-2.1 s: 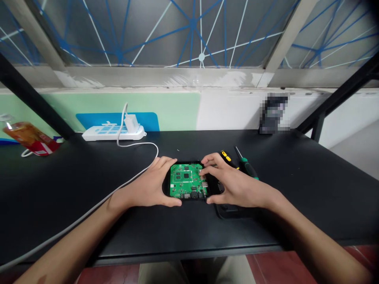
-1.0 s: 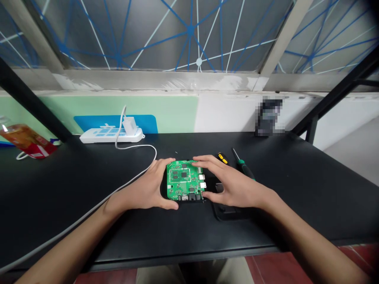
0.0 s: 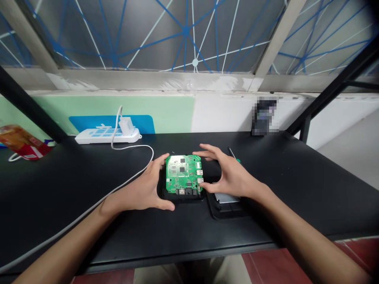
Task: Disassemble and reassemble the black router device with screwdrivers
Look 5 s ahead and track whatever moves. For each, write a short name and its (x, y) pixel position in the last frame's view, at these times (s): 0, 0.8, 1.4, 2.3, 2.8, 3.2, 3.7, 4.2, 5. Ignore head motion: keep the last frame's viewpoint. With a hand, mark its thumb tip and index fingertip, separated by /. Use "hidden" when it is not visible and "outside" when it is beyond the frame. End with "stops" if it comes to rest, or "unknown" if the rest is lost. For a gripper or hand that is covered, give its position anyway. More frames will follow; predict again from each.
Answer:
green circuit board: (184, 175) (184, 174) (182, 168) (184, 166) (184, 167) (184, 167) (185, 166) (183, 166) (189, 162)
left hand: (175, 208)/(170, 153) (174, 195)/(172, 148) (174, 188)/(168, 143) (176, 186)/(166, 142) (176, 186)/(167, 143) (175, 186)/(168, 145) (174, 183)/(168, 144) (173, 182)/(169, 144) (187, 179)/(195, 144)
right hand: (201, 184)/(199, 145) (201, 185)/(202, 144) (193, 203)/(194, 147) (194, 186)/(200, 141) (194, 185)/(199, 141) (194, 186)/(197, 142) (194, 185)/(199, 140) (194, 185)/(198, 142) (196, 180)/(202, 138)

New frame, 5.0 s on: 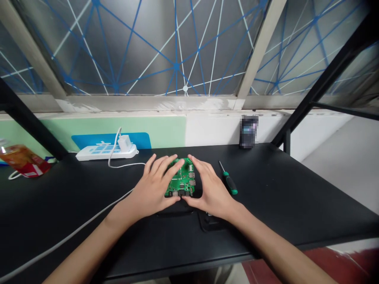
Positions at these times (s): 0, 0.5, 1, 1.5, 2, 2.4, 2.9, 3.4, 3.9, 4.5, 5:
green circuit board: (179, 177) (177, 180) (178, 184) (177, 189) (176, 177) (178, 177) (176, 182) (176, 181) (176, 182) (177, 188) (174, 186)
left hand: (178, 193)/(184, 162) (175, 193)/(182, 164) (180, 207)/(169, 160) (182, 218)/(168, 161) (178, 202)/(161, 155) (173, 194)/(165, 154) (171, 201)/(173, 162) (171, 199)/(172, 161) (172, 200)/(175, 163) (176, 202)/(184, 172) (177, 208)/(165, 159)
right hand: (186, 194)/(189, 156) (182, 201)/(189, 160) (178, 221)/(186, 161) (178, 226)/(185, 161) (180, 205)/(195, 153) (186, 197)/(193, 153) (187, 202)/(190, 156) (186, 201)/(189, 157) (185, 202)/(191, 156) (180, 206)/(183, 167) (178, 223)/(187, 160)

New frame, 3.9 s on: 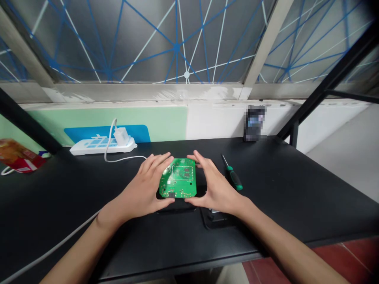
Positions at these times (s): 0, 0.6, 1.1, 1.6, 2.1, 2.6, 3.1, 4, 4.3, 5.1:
green circuit board: (178, 178) (178, 185) (175, 183) (176, 185) (180, 176) (180, 179) (179, 180) (175, 186) (175, 186) (176, 183)
left hand: (173, 197)/(177, 158) (177, 199)/(186, 168) (179, 206)/(165, 154) (179, 216)/(164, 156) (174, 198)/(163, 149) (172, 198)/(175, 156) (171, 200)/(171, 154) (166, 208)/(169, 159) (166, 208)/(168, 157) (167, 220)/(164, 165)
right hand: (187, 199)/(194, 150) (182, 203)/(185, 162) (180, 222)/(189, 154) (180, 223)/(189, 154) (188, 197)/(196, 148) (190, 198)/(191, 151) (190, 201)/(192, 151) (196, 196)/(186, 157) (196, 196)/(189, 155) (196, 191)/(189, 156)

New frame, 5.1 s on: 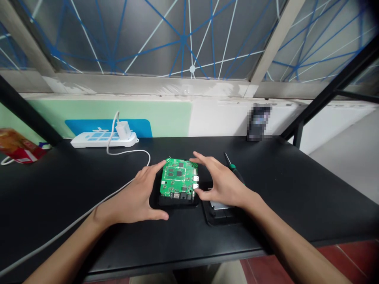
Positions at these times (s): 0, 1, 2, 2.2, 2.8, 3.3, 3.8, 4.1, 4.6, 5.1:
green circuit board: (179, 179) (177, 187) (178, 191) (178, 193) (178, 194) (179, 206) stops
black router cover with label and metal plate: (221, 206) (221, 206) (221, 206) (221, 206) (221, 206) (221, 206) (217, 193) (193, 175) (185, 179) (182, 179)
left hand: (169, 216)/(167, 160) (168, 210)/(170, 166) (168, 215)/(173, 176) (167, 215)/(175, 181) (169, 219)/(175, 182) (168, 224)/(171, 185) (168, 228)/(171, 185) (171, 213)/(171, 188) (177, 203)/(171, 158) (179, 208)/(176, 157)
right hand: (198, 188)/(192, 152) (199, 194)/(188, 159) (194, 194)/(185, 168) (194, 195)/(185, 170) (196, 185)/(190, 165) (237, 235)/(218, 179) (230, 213)/(216, 164) (203, 197)/(195, 148) (190, 203)/(183, 156) (187, 206)/(182, 154)

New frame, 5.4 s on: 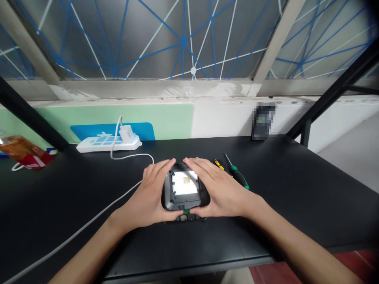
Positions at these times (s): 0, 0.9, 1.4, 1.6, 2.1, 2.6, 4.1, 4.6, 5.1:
black router cover with label and metal plate: (184, 185) (183, 184) (181, 183) (181, 184) (181, 183) (183, 184) (187, 187) (191, 181) (192, 178)
left hand: (182, 209)/(179, 161) (177, 202)/(172, 161) (176, 204)/(172, 161) (176, 203)/(171, 162) (175, 203)/(171, 162) (174, 203)/(171, 161) (189, 212)/(173, 152) (187, 209)/(169, 148) (181, 199)/(176, 149)
right hand: (191, 213)/(185, 160) (193, 207)/(190, 153) (192, 207)/(190, 152) (193, 207)/(191, 151) (192, 206)/(191, 152) (191, 211)/(193, 152) (186, 224)/(190, 152) (190, 216)/(198, 147) (194, 200)/(199, 144)

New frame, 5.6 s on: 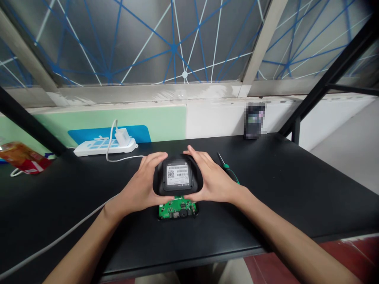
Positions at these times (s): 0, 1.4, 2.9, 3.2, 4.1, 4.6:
black router cover with label and metal plate: (178, 176) (176, 195) (177, 195) stops
left hand: (174, 195)/(171, 154) (168, 220)/(174, 175) (167, 215)/(173, 173) (168, 215)/(172, 175) (167, 216)/(171, 177) (165, 224)/(173, 186)
right hand: (186, 197)/(188, 145) (186, 225)/(178, 163) (187, 225)/(179, 164) (186, 225)/(178, 165) (193, 174)/(195, 150) (210, 164)/(209, 155)

